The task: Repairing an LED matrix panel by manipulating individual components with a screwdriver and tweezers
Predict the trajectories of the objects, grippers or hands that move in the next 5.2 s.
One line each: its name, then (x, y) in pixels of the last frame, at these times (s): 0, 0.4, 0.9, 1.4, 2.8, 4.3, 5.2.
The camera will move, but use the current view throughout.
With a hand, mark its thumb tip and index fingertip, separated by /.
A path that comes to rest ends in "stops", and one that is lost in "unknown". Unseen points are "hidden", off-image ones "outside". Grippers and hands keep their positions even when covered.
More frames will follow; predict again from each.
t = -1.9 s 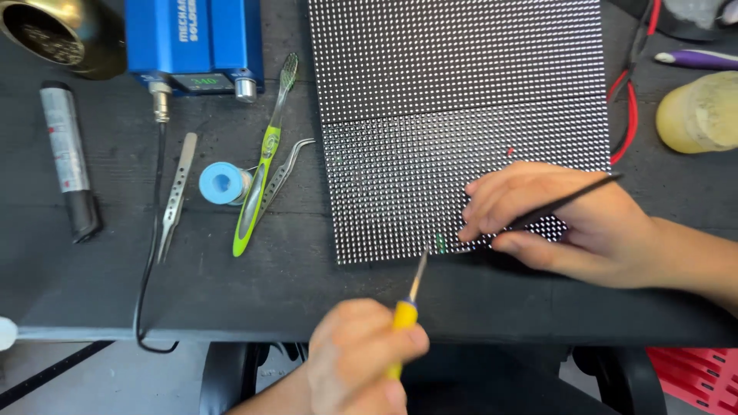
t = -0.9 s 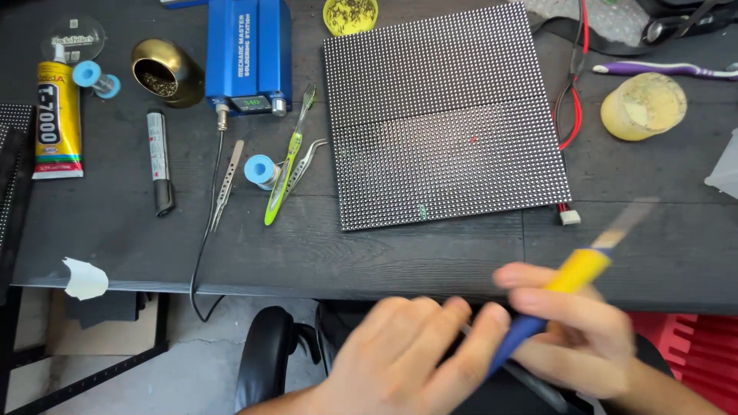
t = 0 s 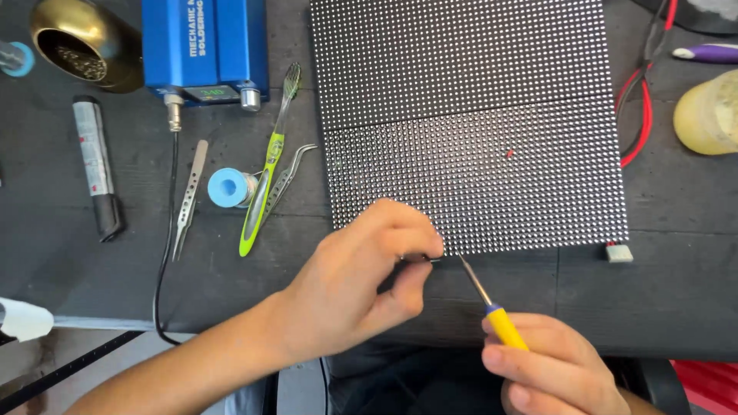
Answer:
yellow and blue soldering iron: (506, 331) (491, 327) (481, 323) stops
black curved tweezers: (415, 258) (416, 251) (413, 249) (414, 248) (414, 246) (422, 243) (424, 244)
left hand: (423, 261)/(435, 250) (422, 249)/(432, 236) (415, 249)/(428, 235) (414, 248)/(425, 233) (414, 244)/(429, 230) (419, 243)/(432, 228) (423, 243)/(435, 228)
right hand: (516, 402)/(520, 389) (492, 368)/(480, 348) (483, 369)/(471, 345) (494, 381)/(483, 349) (488, 372)/(478, 343) stops

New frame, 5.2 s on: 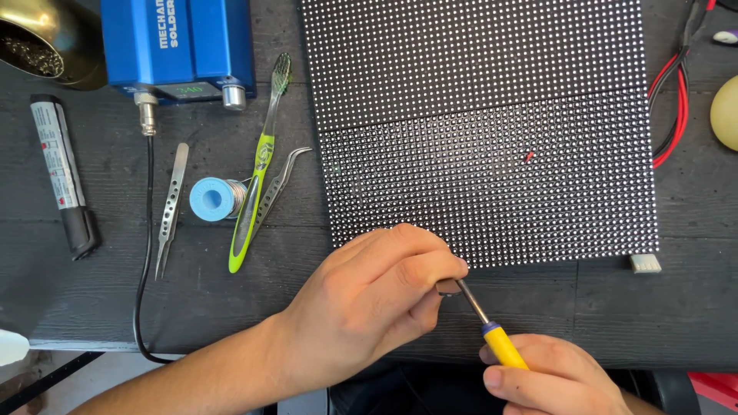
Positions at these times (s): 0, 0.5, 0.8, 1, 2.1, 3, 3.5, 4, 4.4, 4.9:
yellow and blue soldering iron: (505, 349) (529, 391) outside (516, 396) (439, 375) (449, 348) stops
black curved tweezers: (447, 286) (437, 284) outside outside (600, 292) (583, 277) (587, 287) (577, 288) stops
left hand: (446, 284)/(461, 267) (421, 341)/(427, 314) outside outside outside/(465, 376) (466, 345)/(471, 353) (464, 340)/(471, 350) (466, 346)/(473, 351) stops
right hand: (511, 406)/(497, 372) outside outside (541, 401)/(510, 379) (543, 295)/(514, 277) (536, 281)/(506, 262) (551, 283)/(512, 274) (538, 278)/(500, 284) (532, 280)/(498, 283) (530, 279)/(497, 282)

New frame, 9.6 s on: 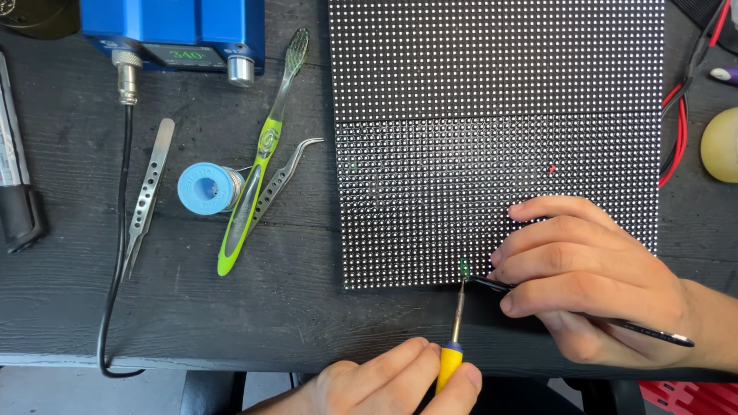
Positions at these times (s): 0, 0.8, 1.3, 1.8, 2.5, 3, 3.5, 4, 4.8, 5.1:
yellow and blue soldering iron: (449, 368) (448, 368) (448, 368) (449, 370) (439, 378) outside outside outside (521, 370) (502, 368)
black curved tweezers: (589, 315) (589, 314) (589, 315) (591, 318) (617, 327) outside outside outside (439, 295) (436, 312)
left hand: (466, 368)/(473, 370) (466, 366)/(475, 371) (467, 369)/(473, 372) (467, 370)/(473, 374) outside/(434, 401) outside outside outside (472, 310)/(471, 283) (470, 307)/(467, 292)
right hand: (549, 299)/(510, 305) (550, 300)/(511, 306) (549, 299)/(510, 305) (551, 301)/(509, 308) (575, 322)/(528, 311) outside outside outside outside/(505, 389) (495, 410)/(489, 382)

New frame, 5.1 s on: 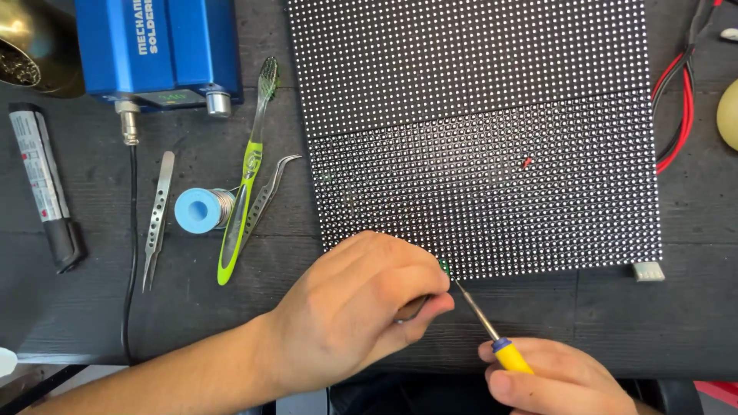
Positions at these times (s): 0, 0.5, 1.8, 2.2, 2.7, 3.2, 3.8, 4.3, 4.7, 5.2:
black curved tweezers: (412, 308) (409, 315) (413, 322) (413, 323) stops
left hand: (446, 302)/(441, 288) (442, 296)/(438, 287) (429, 292)/(439, 288) (428, 292)/(440, 288) (420, 297)/(441, 289) (420, 296)/(440, 290) (421, 298)/(442, 290) (421, 297)/(444, 292) (431, 300)/(442, 290) (430, 301)/(445, 291)
right hand: (511, 405)/(501, 377) outside/(507, 384) (515, 412)/(493, 376) stops

